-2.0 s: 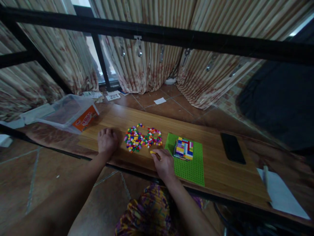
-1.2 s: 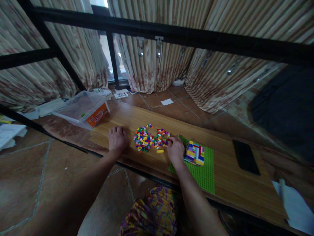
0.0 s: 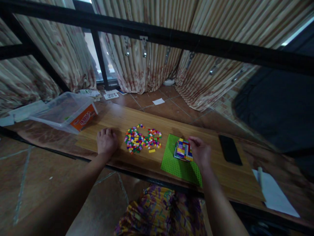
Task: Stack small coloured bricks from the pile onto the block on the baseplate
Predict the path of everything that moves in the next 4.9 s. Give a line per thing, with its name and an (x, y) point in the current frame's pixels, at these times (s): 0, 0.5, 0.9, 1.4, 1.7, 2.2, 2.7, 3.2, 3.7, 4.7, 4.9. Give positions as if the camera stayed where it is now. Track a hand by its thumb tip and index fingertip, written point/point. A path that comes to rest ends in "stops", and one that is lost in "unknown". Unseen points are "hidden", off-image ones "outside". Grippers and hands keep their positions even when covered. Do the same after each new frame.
small yellow brick: (189, 140) (184, 138) (182, 139) stops
small red brick: hidden hidden hidden hidden hidden hidden (159, 140) (159, 141) (182, 144) (185, 140) (185, 140)
right hand: (190, 139)/(187, 138) (185, 141)/(182, 137) (185, 140)/(184, 132) (184, 141)/(181, 133) (184, 143)/(182, 133) (174, 142)/(171, 139) (159, 142)/(158, 143) (161, 142)/(158, 143) (183, 146)/(181, 144) (186, 141)/(182, 132) (186, 141)/(182, 132)

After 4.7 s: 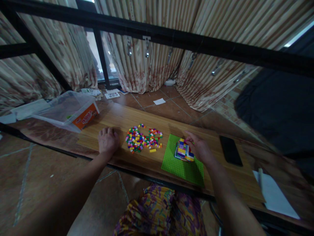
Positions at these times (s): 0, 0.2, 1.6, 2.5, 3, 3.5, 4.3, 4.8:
small purple brick: hidden hidden hidden hidden (155, 139) (156, 139) (186, 142) (185, 142)
right hand: (187, 142)/(183, 133) (186, 142)/(182, 133) (159, 146)/(153, 145) (159, 142)/(155, 142) (155, 141)/(154, 142) (158, 141)/(156, 142) (189, 144)/(187, 142) (185, 143)/(183, 141)

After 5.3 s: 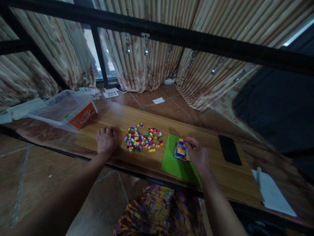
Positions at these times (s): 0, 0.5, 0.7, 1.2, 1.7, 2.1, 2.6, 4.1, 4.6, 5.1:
small violet brick: hidden hidden hidden hidden hidden hidden (158, 130) (185, 141) stops
right hand: (187, 142)/(184, 140) (185, 140)/(186, 138) (184, 140)/(183, 140) (184, 140)/(183, 140) (194, 134)/(191, 134) (164, 130)/(160, 129) (159, 130)/(157, 131) (189, 143)/(186, 143) (186, 142)/(184, 143) (187, 143)/(187, 143)

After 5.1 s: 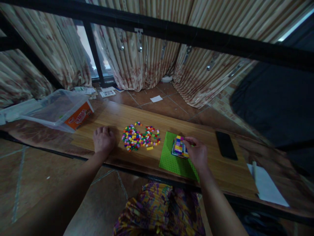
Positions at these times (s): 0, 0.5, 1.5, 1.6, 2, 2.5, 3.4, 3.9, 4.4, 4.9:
small pink brick: hidden hidden hidden hidden hidden (152, 147) (156, 143) (188, 140) (185, 139) (185, 140)
right hand: (185, 140)/(184, 140) (184, 137)/(183, 137) (195, 137)/(190, 139) (193, 138)/(188, 139) (158, 151)/(154, 150) (152, 151)/(148, 151) (159, 144)/(156, 143) (189, 141)/(187, 137) (186, 139)/(184, 135) (187, 139)/(183, 139)

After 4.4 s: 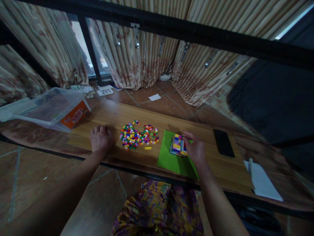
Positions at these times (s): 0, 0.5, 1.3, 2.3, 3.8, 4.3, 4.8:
small magenta brick: hidden hidden hidden (153, 136) (189, 139) (184, 137) (184, 136)
right hand: (184, 137)/(182, 133) (185, 137)/(181, 137) (190, 135)/(189, 130) (154, 137)/(153, 138) (192, 139)/(189, 137) (186, 137)/(182, 137) (185, 137)/(180, 133)

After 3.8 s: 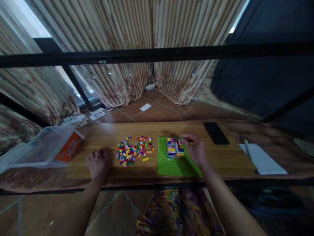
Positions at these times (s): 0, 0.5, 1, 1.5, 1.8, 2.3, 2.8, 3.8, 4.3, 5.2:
small magenta brick: (181, 140) (176, 139) (176, 139) (176, 139) (173, 143) stops
small light pink brick: hidden hidden hidden hidden hidden hidden (150, 140) (149, 141) (148, 140) (176, 140)
right hand: (183, 139)/(181, 138) (178, 139)/(175, 140) (177, 139)/(172, 137) (177, 139)/(172, 137) (178, 140)/(175, 134) (156, 148)/(152, 149) (152, 146)/(152, 145) (151, 144)/(148, 144) (150, 143)/(146, 143) (177, 139)/(175, 142)

